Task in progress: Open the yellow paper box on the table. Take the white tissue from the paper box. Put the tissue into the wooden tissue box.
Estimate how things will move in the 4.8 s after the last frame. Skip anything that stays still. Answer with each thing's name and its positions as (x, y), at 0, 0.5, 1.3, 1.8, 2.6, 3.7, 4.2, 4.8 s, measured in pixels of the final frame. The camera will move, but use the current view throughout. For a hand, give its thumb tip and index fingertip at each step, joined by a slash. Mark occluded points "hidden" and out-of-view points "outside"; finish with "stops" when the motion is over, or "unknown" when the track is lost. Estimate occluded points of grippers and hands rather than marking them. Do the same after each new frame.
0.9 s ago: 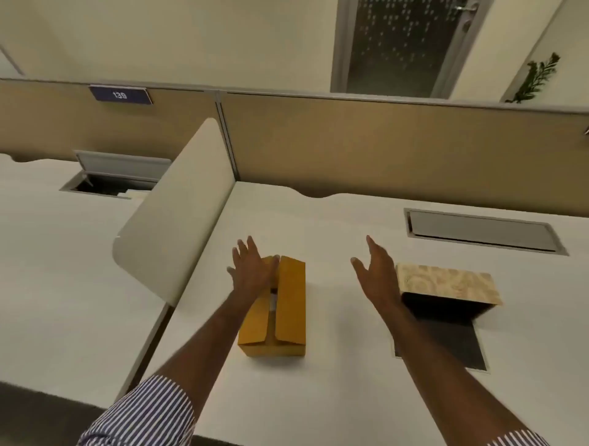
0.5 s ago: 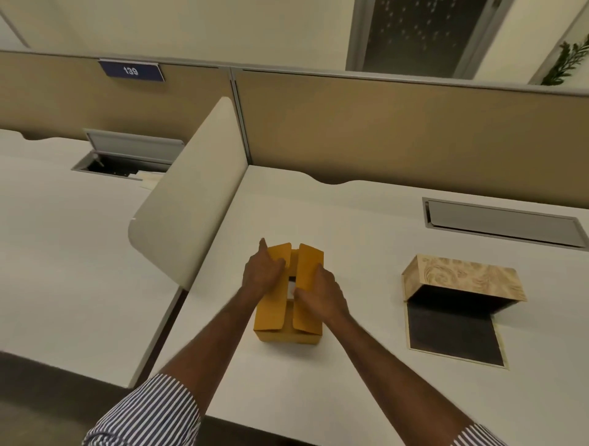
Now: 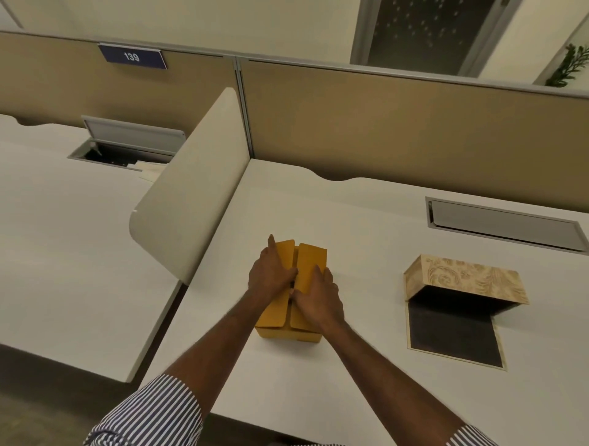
stack of white tissues: hidden (295, 283) (295, 283) (295, 283) (294, 288) (301, 286) (336, 258) (447, 324)
left hand: (300, 269)/(269, 236) (248, 248)/(246, 232) (283, 279)/(293, 235) (285, 228)/(281, 214) (294, 276)/(280, 269) (310, 285)/(296, 281) (337, 284)/(317, 246) (424, 337)/(439, 293)
right hand: (290, 285)/(317, 264) (330, 283)/(338, 263) (317, 285)/(311, 274) (292, 335)/(280, 319) (308, 256)/(305, 242) (317, 236)/(320, 226) (359, 244)/(351, 205) (465, 342)/(460, 305)

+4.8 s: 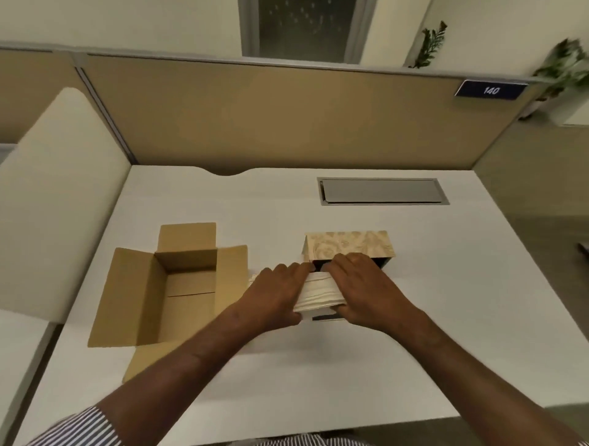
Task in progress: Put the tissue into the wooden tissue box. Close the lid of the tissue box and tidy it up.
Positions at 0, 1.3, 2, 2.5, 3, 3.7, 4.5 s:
stack of white tissues: (318, 294) (350, 289) (352, 284) (352, 281) (352, 280) (358, 274) (365, 296)
patterned wooden tissue box: (349, 253) (349, 253) (349, 253) (349, 253) (349, 253) (348, 253) (352, 274)
left hand: (303, 312)/(310, 267) (327, 305)/(309, 272) (324, 273)/(294, 261) (325, 267)/(296, 266) (324, 265)/(298, 266) (368, 303)/(358, 278) (365, 326)/(350, 294)
right hand: (332, 306)/(326, 274) (379, 306)/(386, 275) (380, 281)/(387, 265) (380, 271)/(386, 265) (381, 268)/(385, 266) (371, 226)/(376, 241) (387, 254)/(388, 250)

